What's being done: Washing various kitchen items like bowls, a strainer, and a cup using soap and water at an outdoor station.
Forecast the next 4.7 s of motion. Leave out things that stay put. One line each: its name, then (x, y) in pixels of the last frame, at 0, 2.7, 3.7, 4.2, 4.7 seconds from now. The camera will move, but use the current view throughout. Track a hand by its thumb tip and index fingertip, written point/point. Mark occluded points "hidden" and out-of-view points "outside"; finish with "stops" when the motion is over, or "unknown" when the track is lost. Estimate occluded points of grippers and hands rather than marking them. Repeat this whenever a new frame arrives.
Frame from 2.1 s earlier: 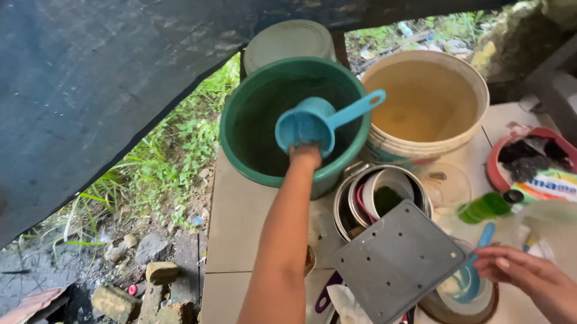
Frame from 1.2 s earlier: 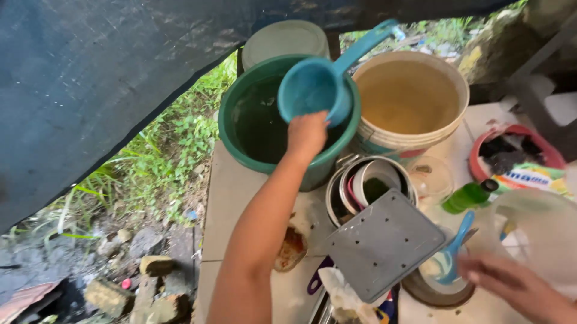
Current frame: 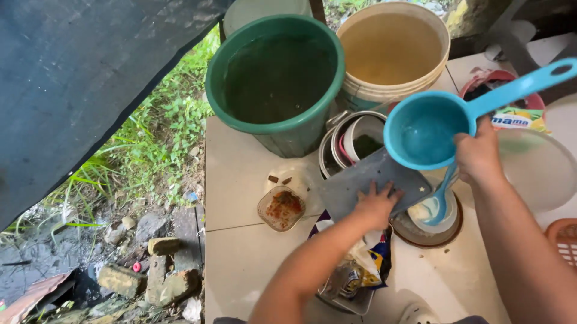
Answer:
blue plastic water dipper: (430, 130) hidden (465, 275) stops
gray perforated rectangular tray: (374, 187) (256, 261) stops
large translucent plastic pitcher: (534, 169) (534, 169) (534, 169) (513, 183) (541, 196)
left hand: (388, 223)/(401, 188) (307, 219)/(301, 207) (358, 160)/(342, 153) (348, 145)/(336, 122) (326, 96)/(307, 80)

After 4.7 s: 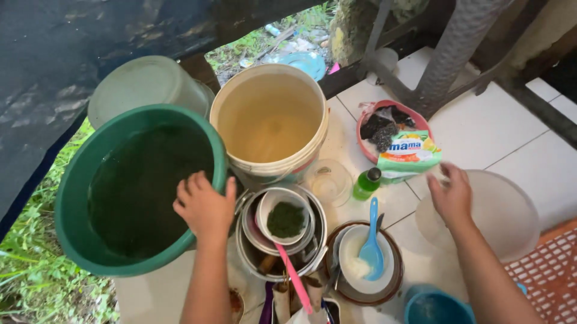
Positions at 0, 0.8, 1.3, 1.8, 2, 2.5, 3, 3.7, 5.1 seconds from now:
green Mama dish soap pouch: (408, 153) (419, 154) (344, 183) (298, 193) (280, 200) (299, 198) (324, 174) (358, 178) (367, 178)
small clear plastic cup: (327, 183) (327, 183) (327, 183) (327, 183) (327, 183) (327, 183) (345, 199) (354, 204) (354, 204)
left hand: (234, 182)/(206, 172) (246, 181)/(216, 167) (323, 245)/(306, 215) (265, 254)/(247, 228) (256, 243)/(245, 225) (263, 220)/(261, 205) (290, 195)/(289, 169) (345, 213)/(333, 165) (347, 192)/(341, 166)
right hand: (428, 176)/(442, 162) (434, 145)/(435, 144) (414, 158)/(404, 150) (344, 179)/(330, 181) (343, 178)/(331, 183) (342, 205)/(342, 183) (348, 214)/(352, 207) (377, 174)/(379, 164) (375, 187)/(372, 164)

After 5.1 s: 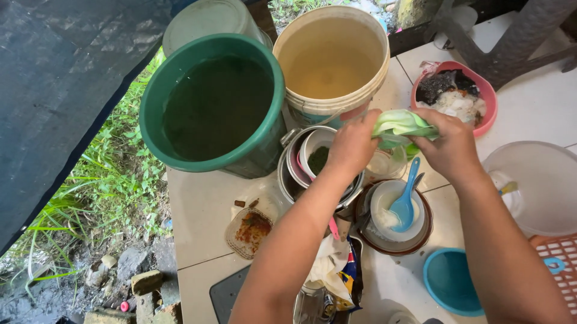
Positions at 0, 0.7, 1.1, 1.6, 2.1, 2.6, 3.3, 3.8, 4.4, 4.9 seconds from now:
green Mama dish soap pouch: (402, 126) (399, 131) (382, 169) (397, 201) (403, 196) (464, 181) (434, 200) stops
pink basin of scrubbers: (453, 97) (453, 97) (453, 97) (453, 97) (453, 97) (453, 97) (447, 105) (446, 125) (449, 133) (449, 133)
steel wool scourer: (435, 86) (435, 86) (435, 86) (435, 86) (435, 86) (435, 86) (435, 86) (435, 86) (433, 113) (462, 94)
left hand: (378, 140)/(378, 113) (373, 134)/(371, 121) (362, 166)/(365, 155) (369, 201)/(377, 198) (377, 233)/(385, 221) (265, 143)/(254, 131) (236, 143)/(235, 152) (237, 144)/(237, 149) stops
right hand: (408, 136)/(410, 112) (406, 134)/(406, 121) (394, 188)/(391, 159) (420, 171)/(412, 182) (413, 168)/(412, 159) (471, 164)/(481, 162) (433, 146)/(440, 145) (425, 157)/(432, 158) (427, 144)/(425, 123) (476, 113)/(476, 117)

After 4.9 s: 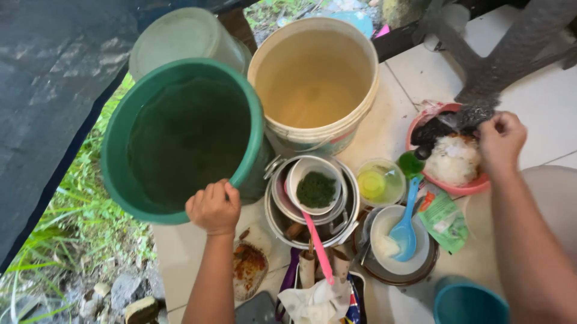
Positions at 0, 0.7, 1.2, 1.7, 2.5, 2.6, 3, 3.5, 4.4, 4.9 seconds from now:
blue plastic water dipper: (469, 303) (469, 303) (469, 303) (469, 303) (469, 303) (469, 303) (469, 309) (449, 176) (457, 101) (469, 234)
large translucent plastic pitcher: (536, 221) (536, 221) (536, 221) (536, 221) (556, 234) (528, 223) stops
green scouring pad: (316, 190) (316, 190) (385, 169) (385, 178) (379, 189) stops
left hand: (226, 182)/(227, 186) (232, 183)/(231, 185) (233, 184)/(231, 186) (232, 185)/(231, 185) (235, 174)/(233, 178) (233, 174)/(232, 178) (235, 177)/(233, 178) stops
right hand: (484, 124)/(483, 129) (314, 198)/(306, 185) (387, 160)/(386, 160) (355, 191)/(354, 186) (564, 206)/(562, 203) (515, 224)/(515, 220) (498, 294)/(511, 294) (470, 213)/(494, 207) (452, 138)/(467, 140) (493, 233)/(515, 233)

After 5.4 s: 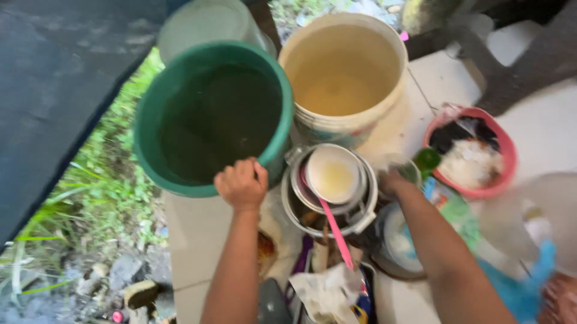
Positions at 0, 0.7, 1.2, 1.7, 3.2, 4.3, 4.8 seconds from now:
white bowl: (334, 174) (334, 174) (334, 174) (334, 174) (334, 174) (318, 187) (303, 240)
left hand: (256, 164)/(254, 165) (261, 163)/(259, 162) (261, 164)/(259, 163) (262, 164)/(261, 163) (265, 163)/(260, 157) (299, 196)/(308, 193) (276, 232)/(297, 237)
right hand: (375, 186)/(377, 180) (401, 171)/(397, 164) (387, 163)/(388, 167) (385, 175)/(381, 176) (383, 179)/(389, 180) (331, 209)/(331, 197) (297, 240)/(296, 227)

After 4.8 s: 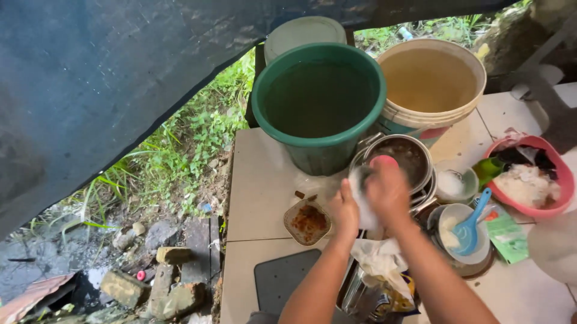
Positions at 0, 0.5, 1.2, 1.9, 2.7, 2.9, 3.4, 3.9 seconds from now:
green scouring pad: hidden (390, 186) (370, 185) (374, 194) (379, 168) (378, 166) (361, 196) (344, 218)
white bowl: (362, 196) (357, 191) (369, 189) (343, 178) (372, 200) (371, 198) (361, 199) (351, 198)
left hand: (345, 182)/(356, 194) (323, 182)/(336, 182) (344, 185)/(351, 192) (310, 182)/(325, 172) (334, 194)/(354, 189) (329, 188)/(349, 185) (338, 194)/(345, 187) (331, 194)/(340, 189)
right hand: (369, 183)/(370, 172) (385, 174)/(394, 174) (338, 189)/(340, 180) (370, 183)/(373, 178) (383, 156)/(391, 154) (385, 158)/(390, 160) (354, 196)/(356, 189) (358, 215)/(346, 202)

